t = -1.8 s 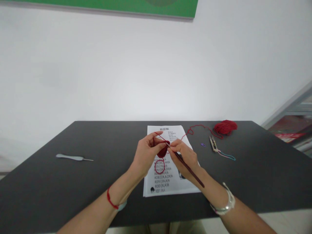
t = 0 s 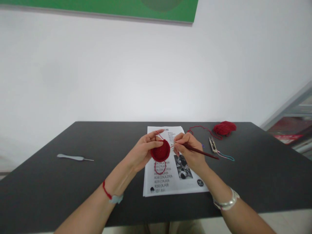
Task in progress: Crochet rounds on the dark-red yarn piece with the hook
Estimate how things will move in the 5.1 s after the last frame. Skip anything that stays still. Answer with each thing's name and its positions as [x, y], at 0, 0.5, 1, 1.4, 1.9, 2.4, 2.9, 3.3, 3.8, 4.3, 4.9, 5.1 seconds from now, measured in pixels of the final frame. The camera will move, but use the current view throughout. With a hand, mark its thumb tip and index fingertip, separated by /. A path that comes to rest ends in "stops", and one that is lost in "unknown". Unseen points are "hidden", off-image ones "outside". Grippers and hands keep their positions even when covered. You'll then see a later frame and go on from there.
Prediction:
dark-red round crochet piece: [160, 151] [153, 159] [163, 150] [162, 151] [164, 150] [165, 154] [163, 149] [167, 154] [165, 153] [156, 157] [163, 152] [163, 152]
crochet hook with dark-red wooden handle: [195, 150] [195, 149] [190, 145] [194, 146] [189, 162] [179, 167] [195, 150] [186, 161] [194, 152] [198, 150] [191, 145] [192, 145]
left hand: [166, 144]/[165, 131] [161, 154]/[168, 142] [168, 144]/[165, 132] [166, 145]/[165, 133] [168, 144]/[165, 133] [170, 146]/[169, 136] [163, 144]/[164, 133] [173, 147]/[170, 133] [168, 144]/[166, 132] [164, 150]/[167, 137] [168, 145]/[165, 131] [169, 146]/[167, 132]
right hand: [174, 145]/[179, 146] [175, 153]/[181, 152] [175, 140]/[179, 144] [176, 144]/[182, 147] [173, 150]/[174, 154] [170, 151]/[168, 158] [175, 145]/[180, 149] [171, 148]/[173, 151] [175, 146]/[179, 147] [177, 151]/[182, 151] [174, 143]/[179, 145] [176, 143]/[181, 145]

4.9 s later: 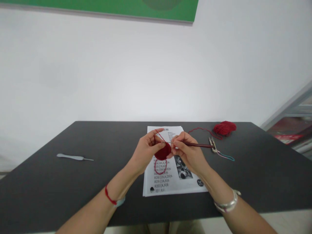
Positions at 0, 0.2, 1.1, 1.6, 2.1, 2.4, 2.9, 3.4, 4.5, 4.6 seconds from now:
dark-red round crochet piece: [163, 151] [163, 151] [163, 148] [163, 154] [163, 148] [164, 153] [161, 150] [155, 156] [163, 151] [163, 151]
crochet hook with dark-red wooden handle: [191, 144] [192, 144] [186, 161] [178, 167] [192, 144] [185, 160] [194, 150] [198, 149] [193, 146] [194, 148]
left hand: [167, 144]/[165, 130] [169, 145]/[167, 131] [166, 143]/[164, 131] [168, 144]/[165, 132] [164, 143]/[164, 130] [171, 146]/[168, 131] [166, 143]/[165, 131] [163, 149]/[167, 139] [167, 144]/[166, 132] [167, 143]/[166, 132]
right hand: [174, 142]/[179, 144] [176, 141]/[180, 144] [172, 151]/[171, 154] [169, 151]/[167, 158] [174, 143]/[179, 146] [170, 148]/[171, 151] [174, 145]/[178, 146] [177, 150]/[182, 151] [175, 142]/[180, 146] [174, 143]/[179, 146]

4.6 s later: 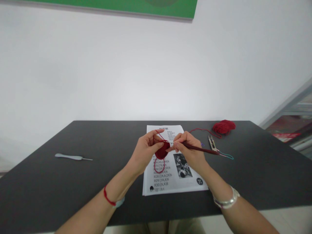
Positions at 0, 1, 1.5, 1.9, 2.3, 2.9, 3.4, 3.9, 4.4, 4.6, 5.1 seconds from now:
dark-red round crochet piece: [162, 151] [162, 147] [166, 152] [162, 151] [154, 155] [161, 150] [161, 151] [164, 158] [160, 147] [163, 149] [164, 154]
crochet hook with dark-red wooden handle: [193, 148] [183, 164] [185, 157] [191, 151] [195, 148] [189, 145] [192, 146] [182, 169] [184, 165] [191, 145] [188, 160]
left hand: [166, 143]/[165, 132] [161, 142]/[164, 131] [172, 145]/[169, 132] [167, 144]/[167, 133] [162, 149]/[166, 140] [168, 144]/[166, 130] [166, 144]/[163, 128] [170, 149]/[169, 136] [160, 142]/[162, 130] [165, 143]/[164, 131] [170, 146]/[170, 134]
right hand: [173, 143]/[179, 146] [170, 150]/[171, 157] [170, 146]/[172, 150] [172, 146]/[175, 147] [175, 149]/[180, 148] [172, 140]/[176, 143] [173, 143]/[178, 146] [167, 154]/[167, 161] [170, 150]/[171, 157] [173, 142]/[178, 147] [171, 148]/[173, 152]

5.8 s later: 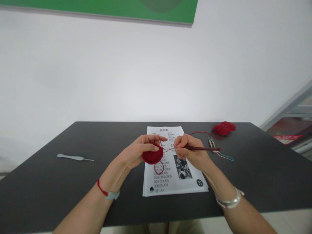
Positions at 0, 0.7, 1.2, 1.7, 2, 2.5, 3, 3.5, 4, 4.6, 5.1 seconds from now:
dark-red round crochet piece: [153, 154] [163, 151] [163, 150] [166, 155] [163, 147] [166, 152] [162, 148] [153, 152] [152, 154] [163, 148] [162, 151]
crochet hook with dark-red wooden handle: [196, 148] [194, 146] [192, 155] [181, 169] [184, 164] [189, 151] [192, 152] [195, 150] [195, 152] [189, 143] [193, 146]
left hand: [162, 149]/[167, 141] [168, 144]/[167, 135] [168, 143]/[166, 134] [173, 147]/[171, 137] [166, 141]/[165, 131] [172, 145]/[170, 135] [166, 141]/[165, 130] [160, 146]/[165, 136] [160, 148]/[166, 139] [167, 143]/[166, 132] [167, 143]/[165, 132]
right hand: [176, 150]/[181, 150] [176, 143]/[181, 146] [174, 146]/[176, 151] [171, 152]/[167, 158] [171, 151]/[170, 157] [172, 144]/[175, 148] [173, 145]/[177, 147] [173, 149]/[178, 150] [172, 151]/[177, 152] [175, 139]/[179, 144] [175, 142]/[181, 145]

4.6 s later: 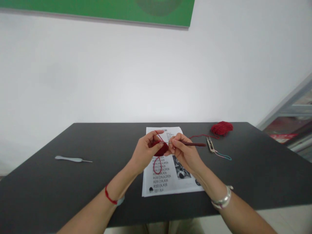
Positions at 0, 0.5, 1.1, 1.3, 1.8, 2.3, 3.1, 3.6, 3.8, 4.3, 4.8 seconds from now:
dark-red round crochet piece: [161, 150] [160, 152] [163, 149] [163, 151] [161, 151] [159, 146] [163, 153] [154, 154] [151, 156] [151, 157] [161, 151]
crochet hook with dark-red wooden handle: [186, 144] [190, 147] [189, 158] [182, 162] [175, 168] [183, 164] [186, 159] [192, 151] [193, 151] [190, 147] [187, 144]
left hand: [165, 144]/[164, 133] [165, 144]/[163, 133] [166, 144]/[164, 132] [168, 145]/[164, 133] [166, 145]/[164, 134] [157, 143]/[164, 134] [168, 145]/[166, 134] [161, 148]/[165, 137] [158, 151]/[165, 140] [159, 152]/[165, 142] [167, 146]/[165, 135]
right hand: [172, 141]/[176, 145] [173, 143]/[178, 146] [171, 148]/[172, 153] [169, 151]/[169, 155] [166, 152]/[164, 160] [170, 151]/[171, 157] [170, 149]/[171, 152] [171, 149]/[175, 150] [171, 152]/[176, 152] [173, 150]/[178, 150] [174, 140]/[177, 144]

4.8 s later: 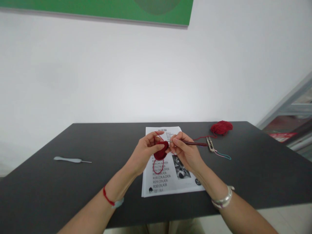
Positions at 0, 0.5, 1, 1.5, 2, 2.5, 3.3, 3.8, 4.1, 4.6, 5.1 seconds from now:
dark-red round crochet piece: [161, 151] [160, 150] [162, 149] [163, 156] [160, 146] [159, 145] [166, 152] [158, 151] [155, 153] [149, 160] [148, 160]
crochet hook with dark-red wooden handle: [187, 143] [192, 150] [183, 165] [181, 168] [181, 166] [183, 164] [187, 152] [190, 152] [193, 150] stops
left hand: [166, 145]/[165, 134] [166, 144]/[163, 134] [166, 143]/[162, 134] [169, 148]/[168, 138] [159, 143]/[162, 131] [156, 143]/[164, 137] [169, 145]/[167, 133] [164, 143]/[163, 132] [161, 146]/[164, 135] [157, 154]/[164, 144] [156, 156]/[164, 146]
right hand: [174, 139]/[177, 143] [173, 144]/[177, 148] [169, 151]/[169, 155] [167, 153]/[166, 159] [168, 151]/[168, 158] [170, 151]/[172, 160] [170, 145]/[173, 149] [171, 146]/[175, 147] [172, 148]/[176, 148] [172, 153]/[177, 152] [173, 155]/[177, 154]

